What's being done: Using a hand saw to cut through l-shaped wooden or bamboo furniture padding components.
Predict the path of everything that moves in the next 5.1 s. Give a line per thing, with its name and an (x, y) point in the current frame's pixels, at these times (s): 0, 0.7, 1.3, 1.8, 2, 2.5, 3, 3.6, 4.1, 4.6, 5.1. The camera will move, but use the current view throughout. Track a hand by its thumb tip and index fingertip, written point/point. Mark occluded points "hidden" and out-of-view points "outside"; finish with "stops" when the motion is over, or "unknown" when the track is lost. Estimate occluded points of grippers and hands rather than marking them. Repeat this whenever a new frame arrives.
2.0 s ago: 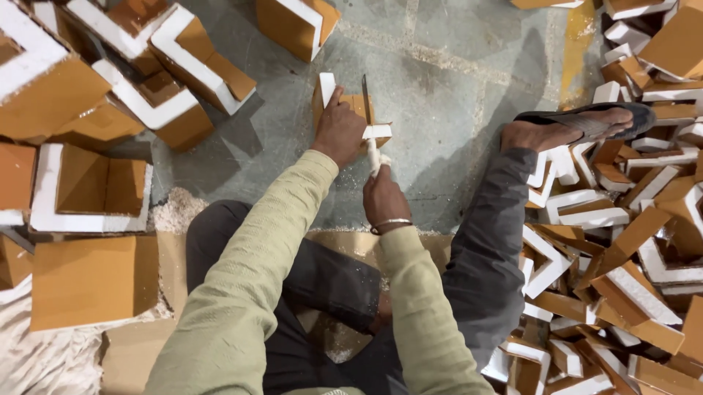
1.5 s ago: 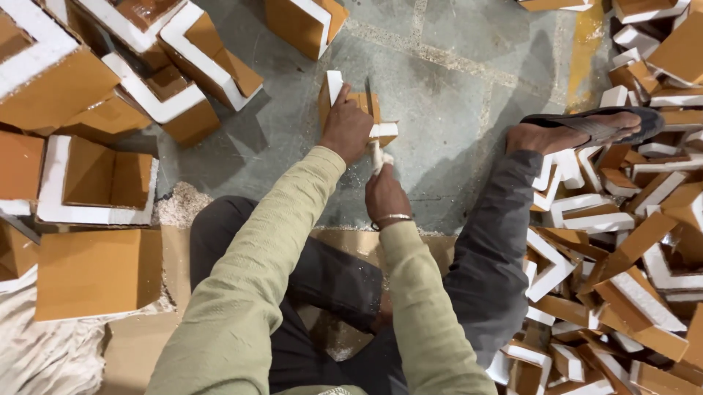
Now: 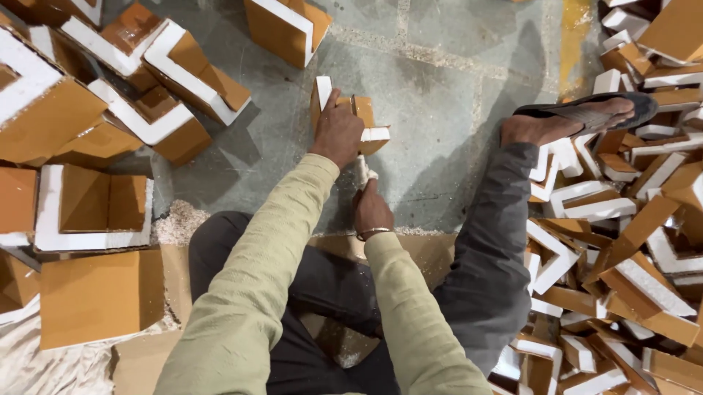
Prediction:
hand saw with white wrapped handle: (360, 157) (373, 219) (369, 209) (366, 198) (366, 203) (355, 234) (353, 231) (335, 214) (347, 239) (379, 210) (431, 191)
brown and white foam corner pad: (349, 114) (347, 157) (348, 145) (347, 141) (348, 136) (343, 130) (321, 126) (488, 245) outside hidden hidden
brown and white foam corner pad: (287, 29) (287, 29) (287, 29) (287, 29) (287, 29) (287, 29) (287, 29) (287, 29) (287, 29) (298, 8) (343, 92)
left hand: (351, 137)/(350, 136) (389, 159)/(359, 126) (393, 136)/(360, 120) (391, 126)/(355, 114) (390, 121)/(356, 108) (380, 112)/(351, 95) (318, 81)/(294, 82) (510, 252)/(518, 224) outside (339, 59)/(320, 14) (334, 111)/(332, 106)
right hand: (360, 193)/(368, 187) (380, 264)/(392, 250) (375, 249)/(386, 242) (370, 239)/(381, 228) (372, 240)/(383, 229) (371, 272)/(379, 261) (371, 267)/(377, 257) (371, 274)/(378, 255) (367, 273)/(374, 261) (381, 251)/(391, 242) (413, 231)/(412, 233)

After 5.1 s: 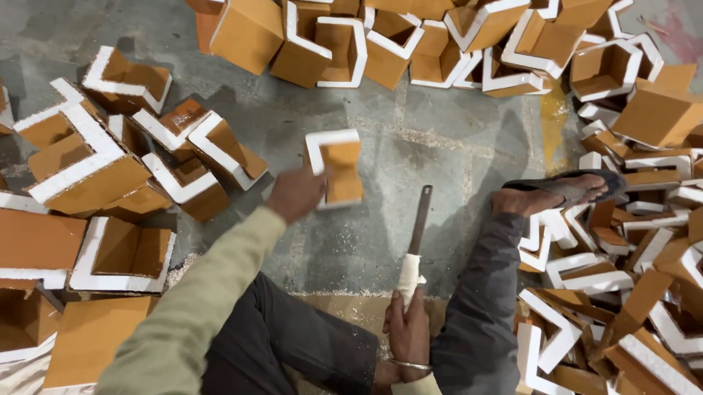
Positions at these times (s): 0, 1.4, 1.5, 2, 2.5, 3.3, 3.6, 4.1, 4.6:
hand saw with white wrapped handle: (413, 255) (362, 245) (362, 245) (356, 208) (358, 219) (363, 249) (358, 213) (358, 215) (357, 219)
brown and white foam corner pad: (334, 168) (346, 222) (346, 223) (346, 222) (348, 225) stops
left hand: (326, 183)/(325, 179) (341, 214)/(340, 191) (340, 211)/(340, 195) (342, 206)/(341, 201) (343, 205)/(343, 203) (346, 207)/(348, 201) stops
right hand: (396, 293)/(396, 296) (360, 281)/(371, 278) (359, 280)/(370, 279) (354, 243)/(365, 240) (358, 254)/(367, 252) (362, 285)/(377, 267) (360, 240)/(368, 237) (362, 245)/(368, 242) (363, 248)/(369, 244)

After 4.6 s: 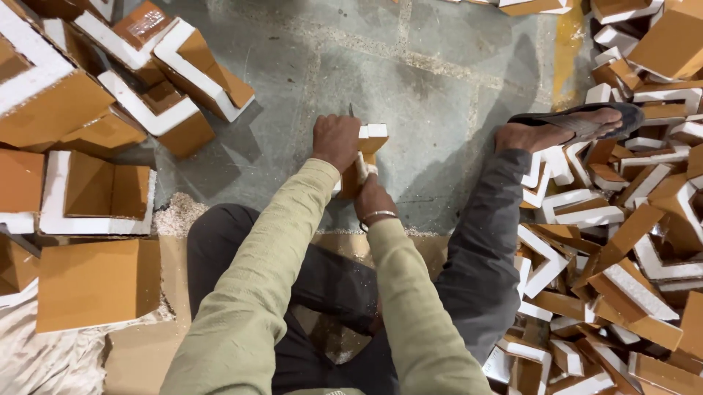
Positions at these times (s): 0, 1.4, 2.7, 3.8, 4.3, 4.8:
hand saw with white wrapped handle: (359, 154) (365, 207) (371, 198) (369, 206) (371, 213) (370, 174)
brown and white foam corner pad: (354, 160) (360, 158) (357, 152) (357, 149) (353, 156) (348, 135)
left hand: (352, 138)/(355, 135) (349, 131)/(351, 127) (353, 138)/(346, 121) (354, 134)/(348, 117) (376, 121)/(362, 109) (349, 148)/(351, 143)
right hand: (366, 185)/(371, 181) (364, 244)/(376, 237) (367, 232)/(380, 225) (367, 241)/(379, 234) (371, 257)/(386, 242) (365, 216)/(380, 206)

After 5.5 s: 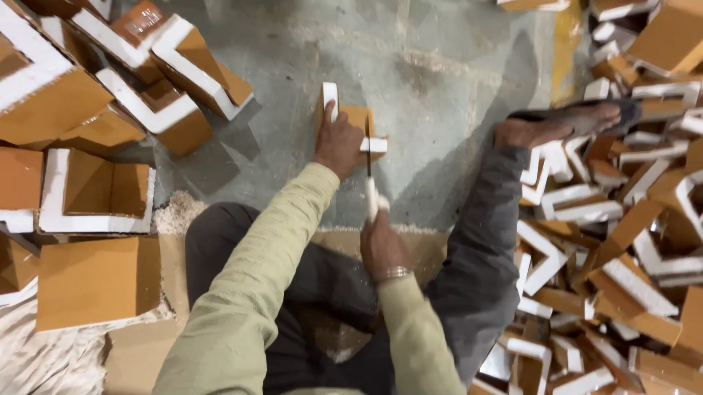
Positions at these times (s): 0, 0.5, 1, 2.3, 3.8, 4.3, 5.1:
hand saw with white wrapped handle: (370, 179) (369, 187) (368, 192) (359, 158) (361, 197) (345, 198) (329, 214)
brown and white foam corner pad: (351, 126) (352, 121) (355, 123) (356, 108) (356, 150) (666, 322) hidden
left hand: (357, 139)/(353, 140) (372, 134)/(355, 135) (361, 139)/(358, 138) (359, 132)/(359, 133) (396, 134)/(365, 122) (662, 323)/outside (423, 163)/(422, 141)
right hand: (368, 215)/(380, 202) (367, 225)/(381, 208) (364, 226)/(380, 209) (358, 195)/(366, 193) (363, 231)/(372, 227) (356, 266)/(362, 260) (337, 253)/(347, 242)

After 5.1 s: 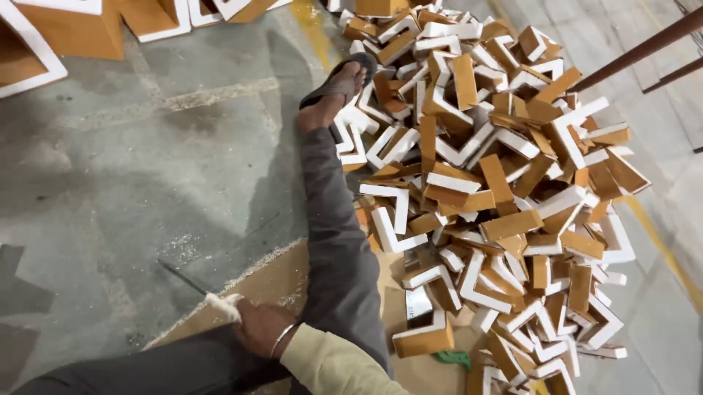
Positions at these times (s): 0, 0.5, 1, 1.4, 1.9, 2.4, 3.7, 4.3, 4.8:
hand saw with white wrapped handle: (209, 296) (281, 149) (335, 60) (311, 35) (222, 116) (310, 64) (285, 194) (318, 170) (313, 172)
brown and white foam corner pad: outside outside outside outside (252, 30) (260, 84) (260, 84) (189, 158) (259, 212)
brown and white foam corner pad: (306, 18) (306, 18) (306, 18) (306, 18) (226, 39) stops
left hand: (247, 213)/(237, 195) (190, 214)/(180, 204) (201, 210)/(195, 209) (205, 213)/(203, 218) (199, 212)/(198, 214) (193, 200)/(190, 201) (168, 200)/(148, 194) (201, 187)/(175, 167) (271, 236)/(260, 213)
right hand: (236, 328)/(244, 311) (305, 193)/(311, 174) (339, 80)/(333, 87) (322, 59)/(316, 57) (270, 145)/(266, 139) (321, 121)/(319, 120) (316, 256)/(314, 243) (314, 233)/(314, 217) (311, 228)/(309, 222)

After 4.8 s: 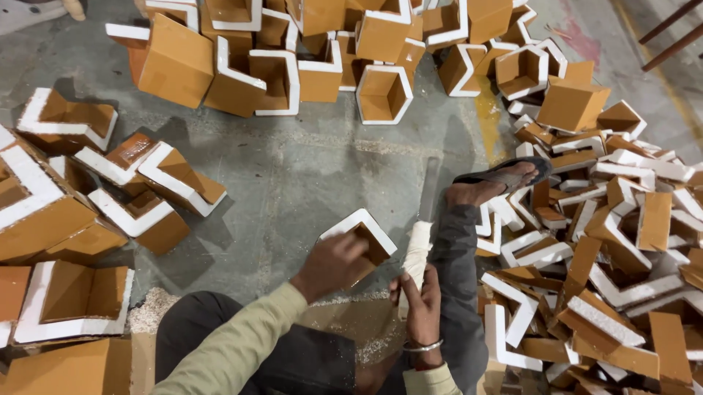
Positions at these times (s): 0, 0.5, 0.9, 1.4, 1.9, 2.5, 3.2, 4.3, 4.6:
hand saw with white wrapped handle: (423, 223) (369, 244) (345, 242) (339, 242) (338, 242) (332, 223) (335, 226) (330, 220) (341, 258)
brown and white foam corner pad: (358, 244) (322, 225) (321, 229) (323, 230) (326, 230) (326, 230) (329, 235) stops
left hand: (365, 268)/(364, 244) (316, 228)/(295, 189) (310, 235)/(289, 195) (311, 236)/(288, 198) (314, 214)/(301, 188) (315, 211)/(315, 208) (314, 212)/(317, 212) (321, 217)/(320, 213) (320, 220)/(320, 215)
right hand: (405, 273)/(405, 268) (367, 284)/(373, 266) (346, 277)/(357, 270) (340, 276)/(351, 269) (339, 276)/(349, 271) (334, 255)/(345, 252) (338, 258)/(347, 255) (335, 246)/(343, 245) (344, 289)/(353, 270)

